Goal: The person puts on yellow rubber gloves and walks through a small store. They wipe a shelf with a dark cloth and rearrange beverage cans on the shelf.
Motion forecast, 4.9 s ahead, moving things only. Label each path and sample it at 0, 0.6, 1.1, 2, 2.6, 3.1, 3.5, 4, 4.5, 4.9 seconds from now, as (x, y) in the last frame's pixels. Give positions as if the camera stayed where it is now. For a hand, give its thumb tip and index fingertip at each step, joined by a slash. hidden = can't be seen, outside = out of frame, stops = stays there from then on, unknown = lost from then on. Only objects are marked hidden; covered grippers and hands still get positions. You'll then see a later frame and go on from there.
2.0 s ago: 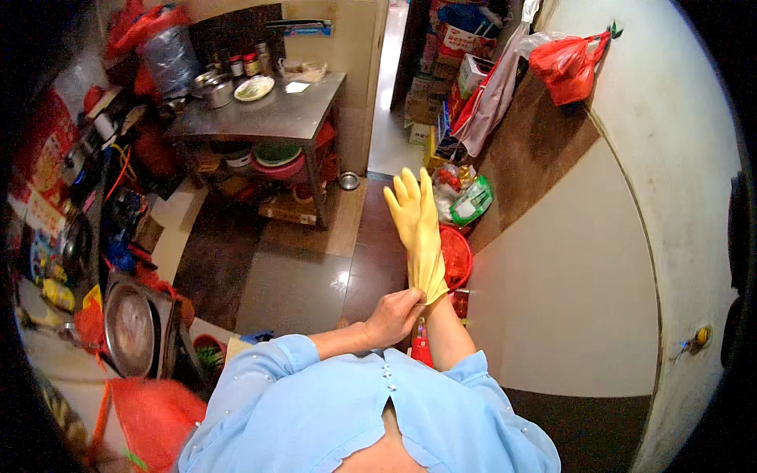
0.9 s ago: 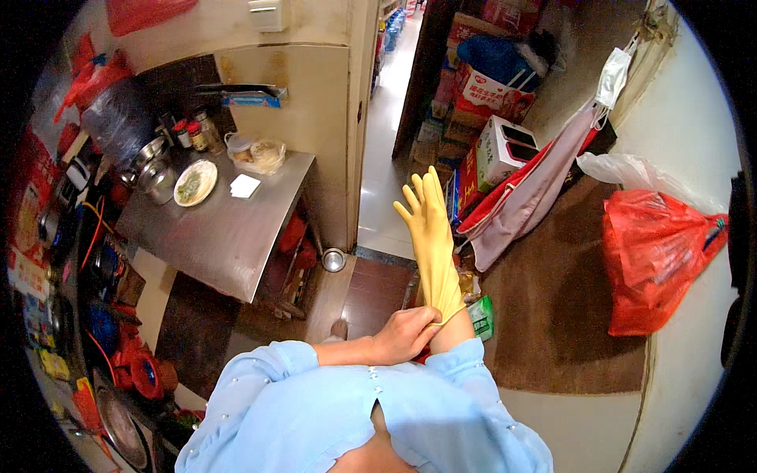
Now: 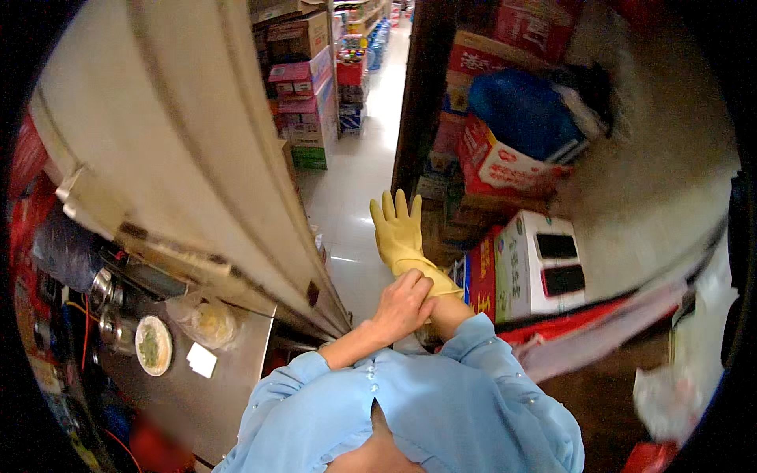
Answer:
left hand: (436, 298)/(431, 283) (457, 189)/(453, 192) (376, 121)/(378, 121) (341, 80)/(343, 81) (375, 58)/(378, 58) (374, 46)/(375, 47) (385, 38)/(385, 40) (365, 31)/(366, 33) (335, 32)/(334, 34) (315, 30)/(313, 32)
right hand: (382, 223)/(376, 200) (378, 170)/(379, 150) (371, 81)/(355, 83) (366, 27)/(362, 29) (390, 30)/(387, 24) (389, 37)/(384, 41) (386, 23)/(381, 27) (360, 27)/(358, 29) (328, 27)/(327, 32) (303, 27)/(303, 29)

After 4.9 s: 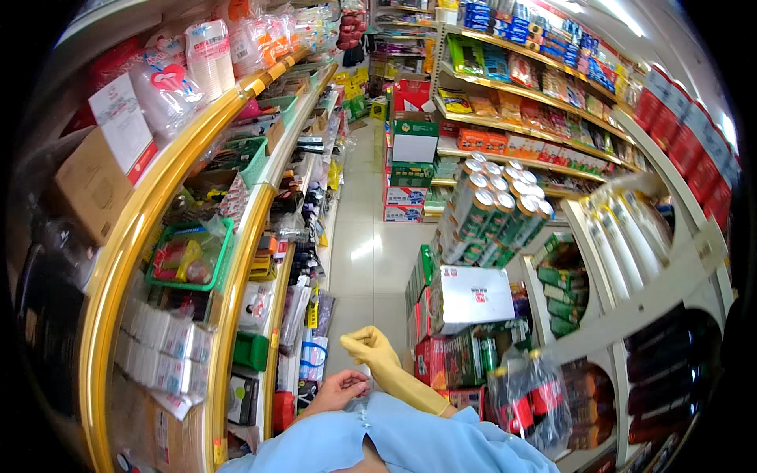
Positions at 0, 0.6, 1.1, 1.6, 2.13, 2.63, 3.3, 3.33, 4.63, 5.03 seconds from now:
left hand: (364, 385)/(367, 378) (343, 245)/(345, 242) (370, 175)/(370, 175) (426, 147)/(432, 145) (479, 161)/(480, 161) (533, 186)/(534, 185) (578, 191)/(579, 192) (580, 192)/(580, 193) (608, 202)/(606, 205) (633, 185)/(633, 192)
right hand: (346, 338)/(353, 340) (335, 208)/(339, 219) (365, 145)/(356, 155) (427, 160)/(435, 163) (472, 173)/(477, 178) (528, 192)/(527, 197) (574, 217)/(572, 220) (575, 220)/(573, 223) (615, 240)/(612, 240) (613, 240)/(610, 239)

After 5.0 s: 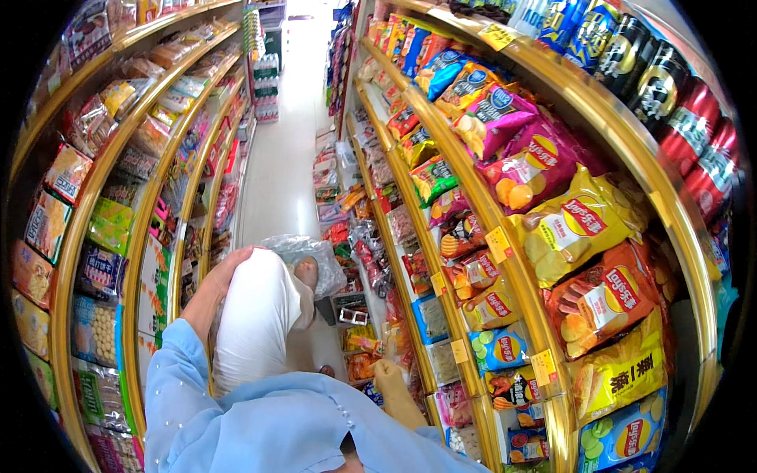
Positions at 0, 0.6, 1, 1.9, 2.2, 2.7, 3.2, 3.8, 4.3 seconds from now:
dark brown cloth: hidden (485, 13) (485, 13) (485, 13) (480, 15) (480, 36) (483, 47) (493, 28) (478, 22)
left hand: (255, 247)/(271, 248) (288, 242)/(285, 237) (295, 262)/(304, 233) (277, 240)/(277, 235) (262, 226)/(258, 229) (248, 209)/(247, 209) (260, 160)/(259, 164) (283, 143)/(283, 149) (326, 73)/(330, 75)
right hand: (377, 362)/(371, 367) (376, 319)/(367, 321) (415, 125)/(420, 105) (469, 18)/(481, 16) (481, 8)/(494, 11) (475, 26)/(487, 28) (495, 39)/(490, 39) (505, 17)/(506, 13) (484, 9)/(479, 10)

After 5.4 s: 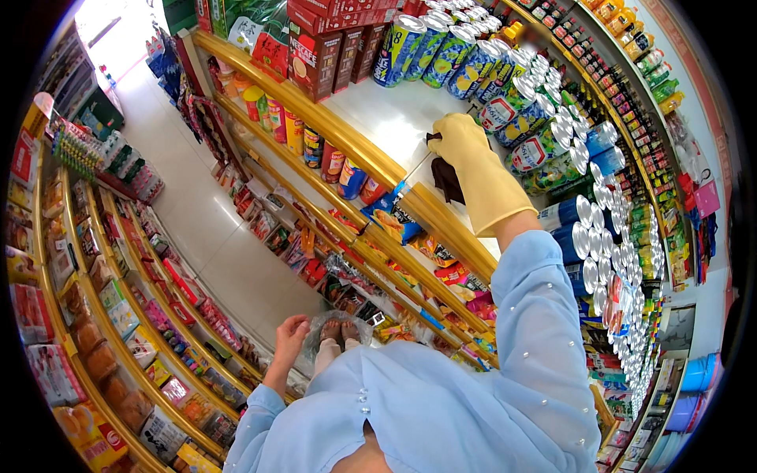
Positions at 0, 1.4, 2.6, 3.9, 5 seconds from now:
dark brown cloth: (445, 173) (463, 145) (493, 184) (491, 198) (508, 223)
left hand: (305, 322)/(306, 317) (300, 337)/(300, 333) (302, 345)/(301, 341) (351, 167)/(354, 149) (363, 131)/(346, 130)
right hand: (436, 146)/(439, 139) (413, 130)/(412, 126) (437, 147)/(439, 147) (455, 161)/(456, 163) (469, 211)/(481, 198)

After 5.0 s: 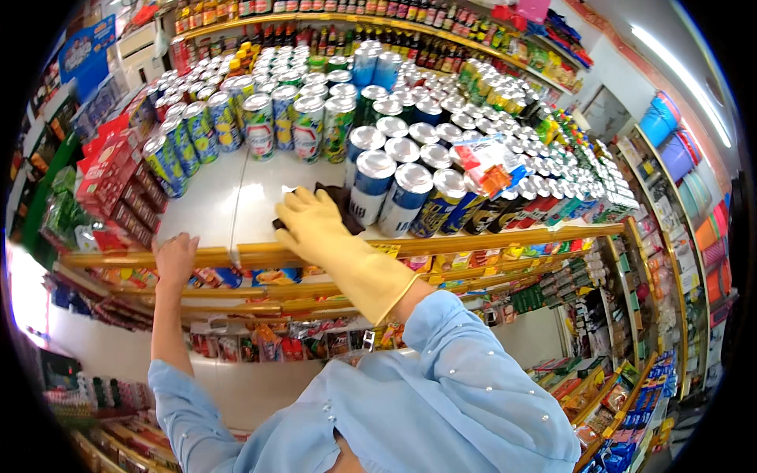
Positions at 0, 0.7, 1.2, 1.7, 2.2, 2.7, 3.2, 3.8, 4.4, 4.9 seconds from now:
dark brown cloth: (329, 206) (308, 214) (298, 200) (314, 225) (306, 214) (309, 221) (305, 222) (276, 154) (297, 212) (286, 222)
left hand: (196, 237)/(188, 245) (206, 232)/(195, 243) (206, 231)/(195, 242) (205, 232)/(194, 243) (203, 233)/(193, 243) (205, 232)/(193, 243) stops
right hand: (289, 228)/(288, 212) (323, 210)/(310, 207) (288, 196)/(283, 191) (324, 213)/(311, 220) (305, 214)/(290, 210) (315, 220)/(297, 215) (315, 214)/(297, 212) (293, 107)/(293, 96) (305, 180)/(303, 169) (284, 215)/(290, 203)

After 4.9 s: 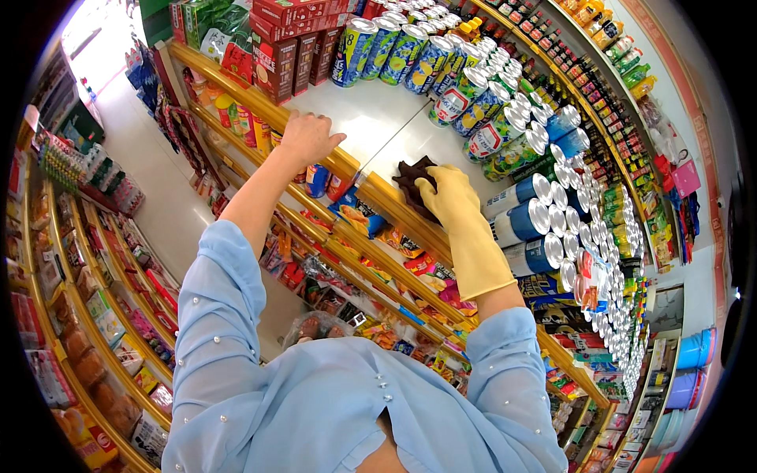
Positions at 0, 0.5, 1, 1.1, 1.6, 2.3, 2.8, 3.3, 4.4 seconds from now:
dark brown cloth: (418, 187) (386, 116) (372, 159) (389, 169) (452, 192) (434, 155) (442, 188) (424, 191) (425, 189)
left hand: (341, 136)/(322, 131) (334, 134)/(324, 127) (326, 133)/(321, 123) (327, 133)/(322, 124) (323, 132)/(323, 129) (319, 131)/(315, 122) (325, 131)/(319, 124) (318, 132)/(316, 121) (515, 234)/(532, 199)
right hand: (423, 181)/(432, 175) (387, 103)/(394, 106) (387, 164)/(387, 160) (405, 174)/(404, 171) (459, 174)/(460, 172) (437, 165)/(444, 159) (446, 190)/(451, 189) (436, 201)/(431, 192) (435, 191)/(434, 180)

